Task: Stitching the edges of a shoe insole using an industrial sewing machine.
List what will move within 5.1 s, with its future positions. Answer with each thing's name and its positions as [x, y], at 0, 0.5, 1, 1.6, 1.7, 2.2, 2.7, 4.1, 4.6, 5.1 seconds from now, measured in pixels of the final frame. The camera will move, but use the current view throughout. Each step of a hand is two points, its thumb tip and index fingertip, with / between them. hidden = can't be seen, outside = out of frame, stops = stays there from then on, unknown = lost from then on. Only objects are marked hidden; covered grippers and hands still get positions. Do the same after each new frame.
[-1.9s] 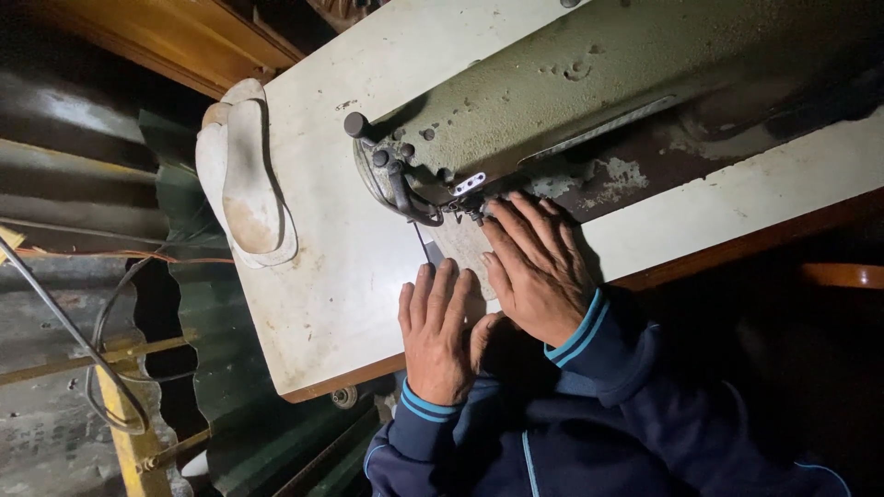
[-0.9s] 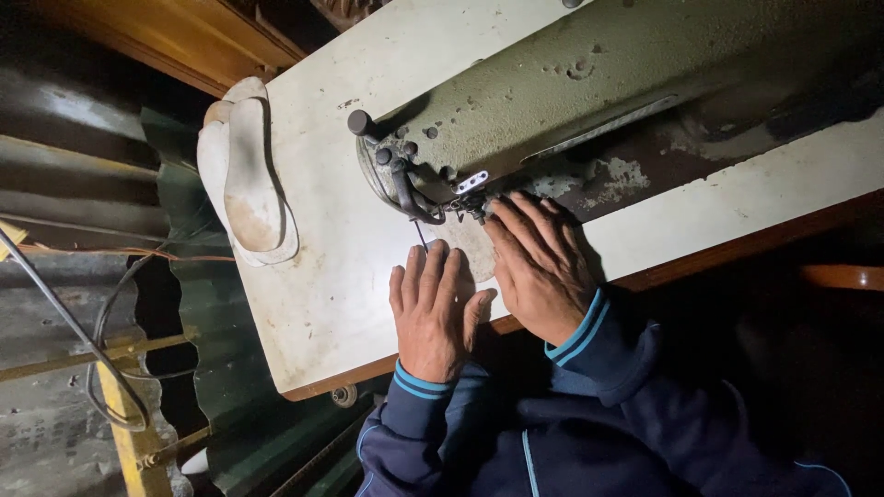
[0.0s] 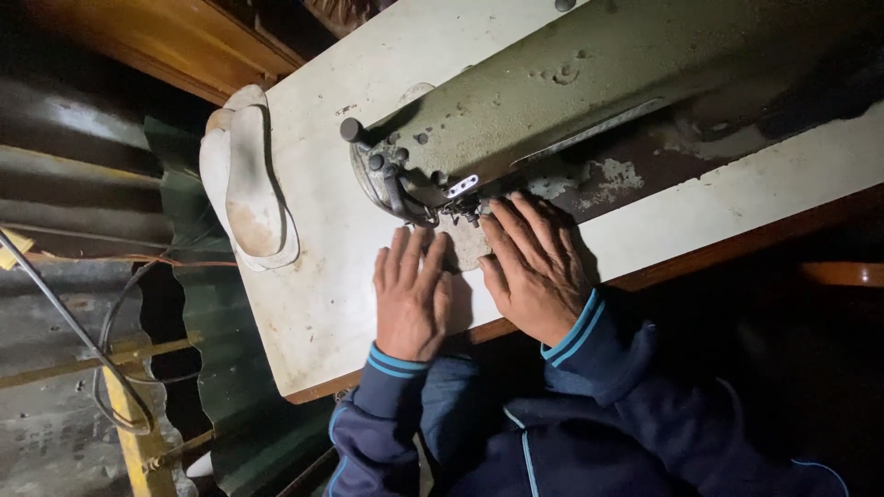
off-white fabric shoe insole: [453, 231] [438, 170] [437, 161] [429, 159] [421, 161] [396, 205] [431, 267] [468, 272] [467, 267] [465, 261]
left hand: [447, 278]/[443, 236] [401, 209]/[402, 184] [408, 187]/[398, 152] [404, 184]/[376, 137] [400, 193]/[369, 145] [395, 230]/[378, 221] [450, 324]/[419, 287] [513, 359]/[478, 307] [519, 347]/[487, 299] [517, 337]/[487, 292]

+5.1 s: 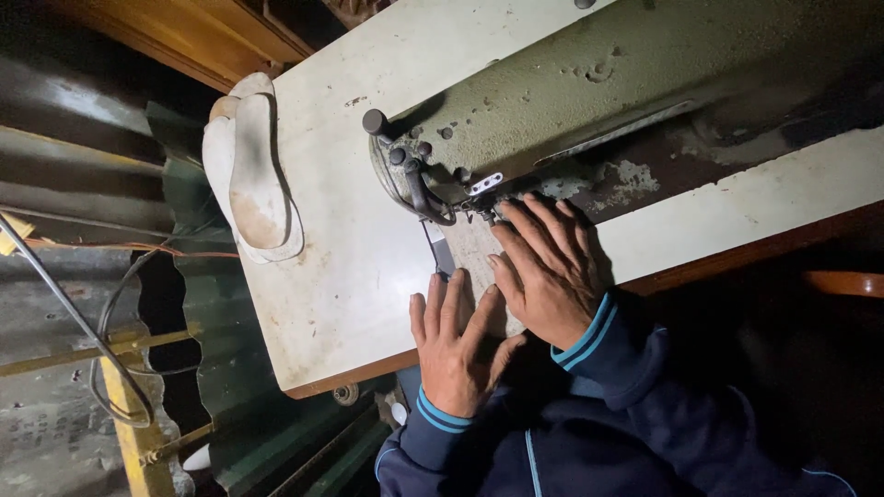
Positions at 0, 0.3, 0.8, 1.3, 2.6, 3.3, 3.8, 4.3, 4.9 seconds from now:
off-white fabric shoe insole: [472, 257] [470, 253] [468, 249] [467, 242] [463, 233] [461, 230] [459, 226] [451, 194] [443, 174]
left hand: [522, 336]/[493, 289] [519, 330]/[490, 283] [518, 323]/[489, 275] [506, 316]/[483, 273] [476, 293]/[458, 255] [473, 285]/[451, 248] [473, 277]/[449, 240] [440, 257]/[429, 224] [429, 219]/[429, 187]
right hand: [495, 253]/[495, 230] [495, 254]/[495, 229] [494, 255]/[494, 228] [493, 255]/[494, 228] [487, 253]/[495, 219] [488, 251]/[500, 212] stops

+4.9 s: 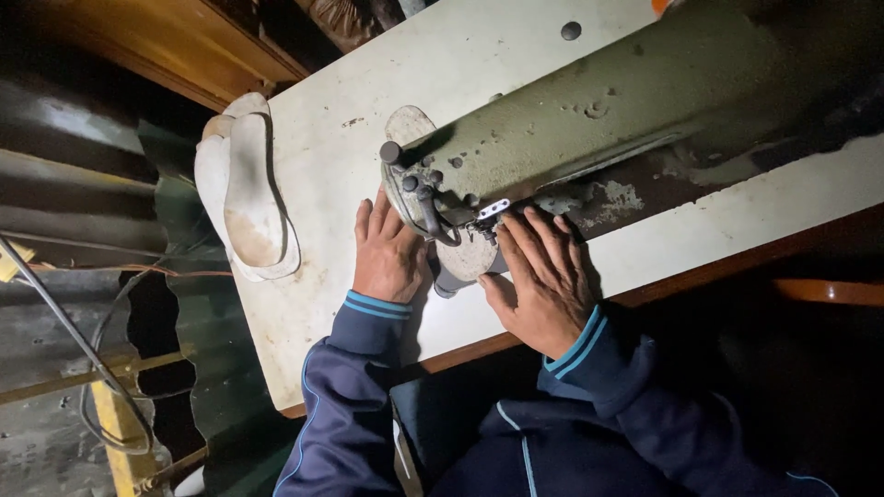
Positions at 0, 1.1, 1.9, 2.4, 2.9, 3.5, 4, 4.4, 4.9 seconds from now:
off-white fabric shoe insole: [442, 196] [405, 187] [385, 229] [431, 285] [446, 300] [451, 296] [447, 288] [440, 276] [440, 258]
left hand: [427, 238]/[426, 208] [425, 237]/[414, 203] [430, 272]/[406, 240] [480, 323]/[458, 300] [483, 374]/[448, 332] [496, 378]/[456, 333] [485, 368]/[453, 324] [487, 361]/[454, 322] [497, 345]/[464, 307]
right hand: [481, 274]/[498, 231] [470, 281]/[487, 235] [470, 279]/[485, 238] [481, 273]/[483, 242] [482, 280]/[478, 254] [492, 281]/[476, 263] [492, 283]/[478, 262] [487, 282]/[474, 261] [492, 276]/[473, 257]

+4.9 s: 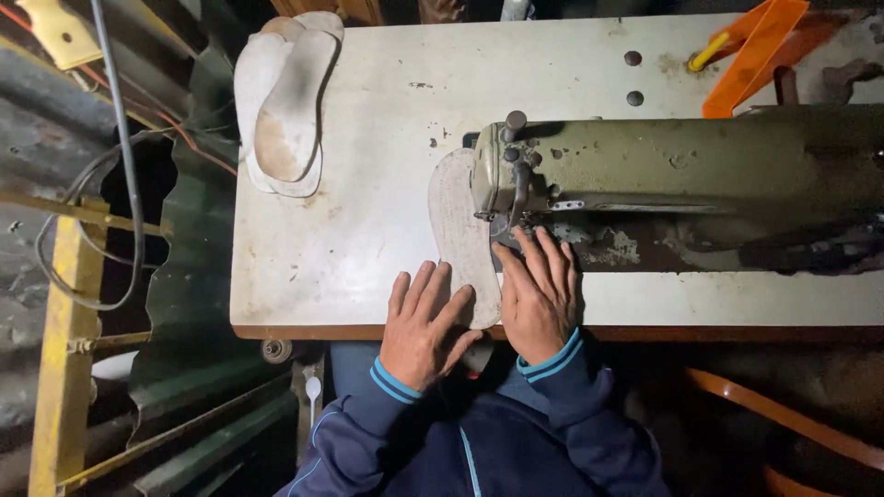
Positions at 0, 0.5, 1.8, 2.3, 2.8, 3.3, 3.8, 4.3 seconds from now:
off-white fabric shoe insole: [466, 237] [466, 229] [466, 204] [467, 190] [468, 181] [469, 175] [468, 169] [466, 162]
left hand: [484, 333]/[469, 289] [492, 325]/[475, 280] [495, 292]/[471, 247] [483, 277]/[465, 233] [469, 266]/[461, 225] [438, 238]/[463, 200] [447, 219]/[462, 192] [452, 210]/[462, 184]

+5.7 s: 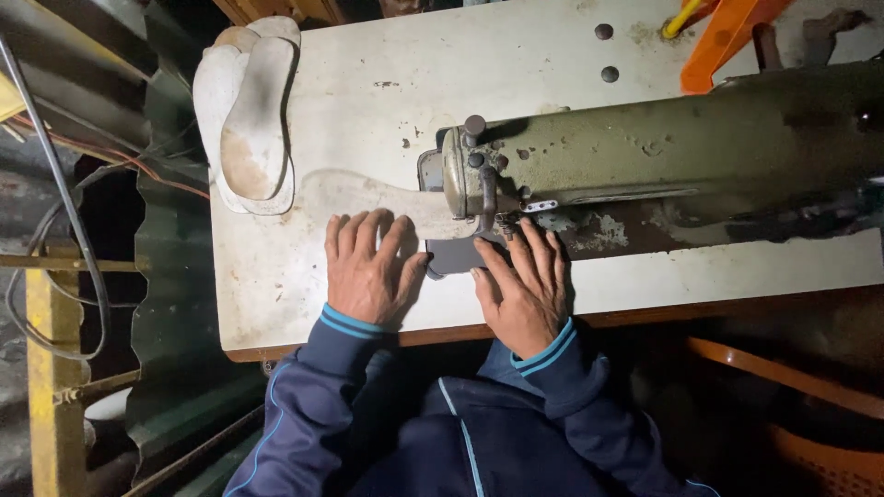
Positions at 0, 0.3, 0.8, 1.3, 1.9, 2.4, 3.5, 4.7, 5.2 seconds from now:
off-white fabric shoe insole: [389, 207] [394, 242] [445, 276] [458, 276] [457, 263] [455, 251] [450, 223] [443, 193] [438, 184]
left hand: [429, 256]/[408, 219] [426, 277]/[410, 252] [455, 325]/[440, 294] [479, 368]/[463, 312] [459, 358]/[449, 311] [445, 348]/[442, 309] [442, 319]/[435, 286] [447, 288]/[439, 262] [448, 277]/[444, 253]

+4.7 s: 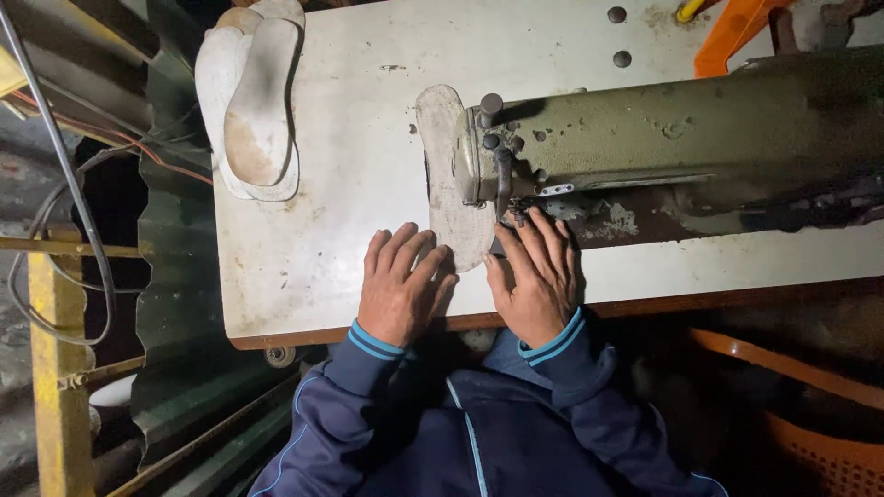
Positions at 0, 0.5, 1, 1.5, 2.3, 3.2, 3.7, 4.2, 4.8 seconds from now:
off-white fabric shoe insole: [452, 179] [447, 171] [444, 161] [432, 160] [453, 242] [481, 269] [480, 255] [481, 240] [479, 228]
left hand: [454, 277]/[446, 250] [455, 266]/[451, 242] [466, 254]/[451, 194] [462, 240]/[444, 193] [485, 278]/[468, 248] [486, 362]/[473, 301] [509, 348]/[485, 291] [497, 325]/[474, 277] [487, 298]/[468, 258]
right hand: [488, 254]/[497, 228] [488, 255]/[499, 229] [488, 255]/[501, 228] [493, 253]/[502, 226] [510, 252]/[511, 229] [527, 254]/[515, 234] stops

